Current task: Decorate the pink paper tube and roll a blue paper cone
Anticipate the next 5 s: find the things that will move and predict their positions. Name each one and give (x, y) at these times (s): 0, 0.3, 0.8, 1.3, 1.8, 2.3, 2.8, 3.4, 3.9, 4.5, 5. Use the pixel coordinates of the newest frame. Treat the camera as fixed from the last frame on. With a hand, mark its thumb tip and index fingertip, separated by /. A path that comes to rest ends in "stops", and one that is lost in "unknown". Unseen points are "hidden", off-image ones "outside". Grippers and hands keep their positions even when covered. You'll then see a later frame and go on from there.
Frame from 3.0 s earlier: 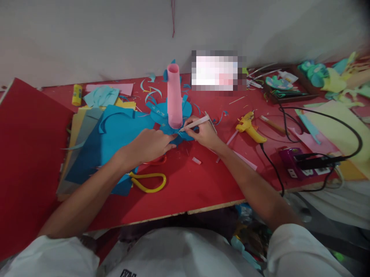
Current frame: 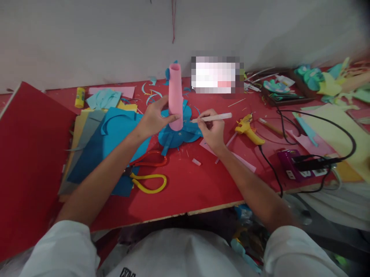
pink paper tube with blue flower base: (176, 106) (175, 107) (174, 107) (170, 106) stops
white pen: (212, 118) (219, 115) (211, 123) (202, 130) (201, 130) (198, 133) (199, 132) (198, 132) (199, 133) (198, 134) (197, 135)
left hand: (183, 116)/(180, 97) (182, 119)/(181, 98) (180, 116)/(178, 97) (176, 108)/(174, 95) (174, 111)/(175, 98) (173, 109)/(173, 100) stops
right hand: (197, 118)/(200, 121) (204, 112)/(206, 116) unknown

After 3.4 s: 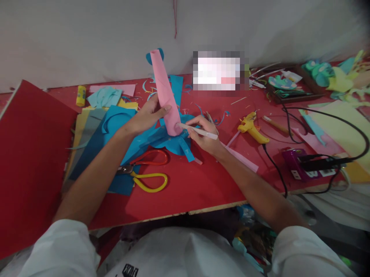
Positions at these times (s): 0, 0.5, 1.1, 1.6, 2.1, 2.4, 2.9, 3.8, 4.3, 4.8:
white pen: (199, 131) (200, 131) (199, 132) (198, 134) (200, 134) (211, 134) (205, 138) (194, 138) (192, 138) (190, 138)
left hand: (173, 107)/(174, 97) (173, 107)/(174, 97) (173, 107)/(174, 99) (172, 107)/(173, 98) (173, 107)/(173, 98) (182, 114)/(174, 93) (177, 105)/(171, 94) (176, 108)/(165, 89) stops
right hand: (188, 128)/(187, 127) (188, 129)/(189, 129) (188, 131)/(188, 131) (187, 133)/(187, 134) (188, 133)/(188, 133) (198, 129)/(197, 130) (193, 133)/(191, 134) (185, 136)/(184, 135) (184, 137)/(181, 135) (182, 138)/(180, 135)

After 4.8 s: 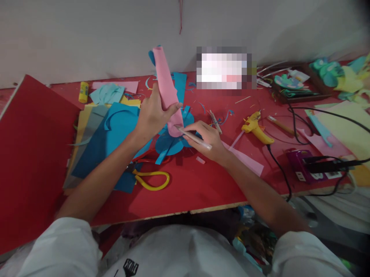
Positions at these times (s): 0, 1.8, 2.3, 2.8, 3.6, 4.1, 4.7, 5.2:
pink paper tube with blue flower base: (170, 103) (171, 103) (165, 104) (172, 106) (182, 108) (183, 109) (179, 107) (177, 99)
white pen: (194, 137) (196, 138) (212, 130) (221, 136) (200, 128) (197, 131) (217, 121) (225, 59)
right hand: (185, 136)/(183, 134) (188, 135)/(186, 134) (203, 126)/(203, 120) (208, 126)/(207, 131) (186, 129)/(195, 127) (188, 132)/(190, 125) (212, 117)/(200, 110) (206, 48)/(200, 45)

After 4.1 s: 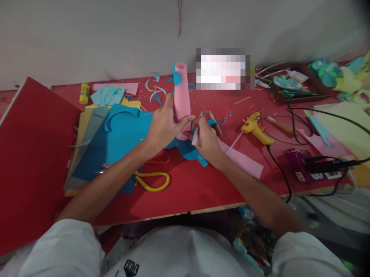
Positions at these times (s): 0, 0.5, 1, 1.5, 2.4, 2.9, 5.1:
pink paper tube with blue flower base: (183, 110) (179, 108) (176, 100) (177, 104) (177, 110) (177, 110) (173, 108)
white pen: (197, 132) (217, 122) (223, 61) (201, 76) (205, 88) (209, 86) (199, 112)
left hand: (191, 118)/(181, 100) (189, 106)/(182, 90) (179, 98)/(176, 82) unknown
right hand: (188, 132)/(190, 126) (211, 118)/(200, 111) (204, 51)/(198, 48) (182, 72)/(185, 71) (183, 86)/(183, 85) (184, 81)/(188, 83) (178, 101)/(180, 107)

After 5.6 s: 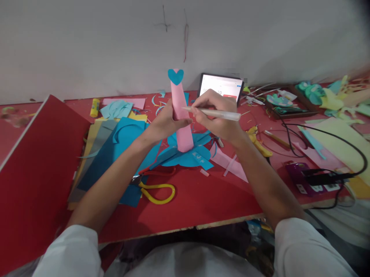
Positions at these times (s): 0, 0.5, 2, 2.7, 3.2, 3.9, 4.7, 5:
pink paper tube with blue flower base: (182, 120) (182, 120) (182, 125) (182, 122) (182, 123) (182, 125) (183, 122) (189, 123)
white pen: (212, 113) (213, 114) (218, 110) (209, 113) (208, 114) (222, 105) (214, 100) (213, 99)
left hand: (193, 120)/(187, 107) (196, 120)/(187, 108) (192, 131)/(186, 112) (194, 125)/(187, 112) (194, 126)/(187, 113) (192, 134)/(189, 112) (199, 129)/(191, 102) (201, 133)/(200, 111)
right hand: (189, 111)/(194, 112) (189, 114)/(194, 116) (194, 110)/(201, 115) (188, 114)/(195, 117) (187, 116)/(194, 119) (197, 102)/(201, 107) (196, 95)/(203, 94) (188, 108)/(198, 99)

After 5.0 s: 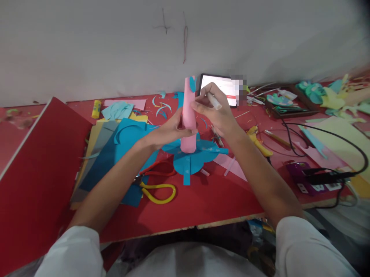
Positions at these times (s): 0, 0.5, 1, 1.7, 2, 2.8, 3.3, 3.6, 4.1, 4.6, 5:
white pen: (212, 99) (232, 88) (213, 108) (210, 110) (212, 111) (211, 108) (213, 105) (213, 105) (212, 106) (209, 110) (210, 110)
left hand: (200, 133)/(199, 111) (195, 122)/(189, 112) (194, 121)/(188, 110) unknown
right hand: (188, 108)/(197, 99) (231, 73)/(207, 84) (192, 111)/(193, 110) (191, 112)/(192, 113) (192, 113)/(194, 114) (194, 109)/(196, 111) (192, 109)/(196, 109) (193, 108)/(197, 110) (193, 108)/(196, 110) (191, 114)/(194, 114) (192, 114)/(194, 115)

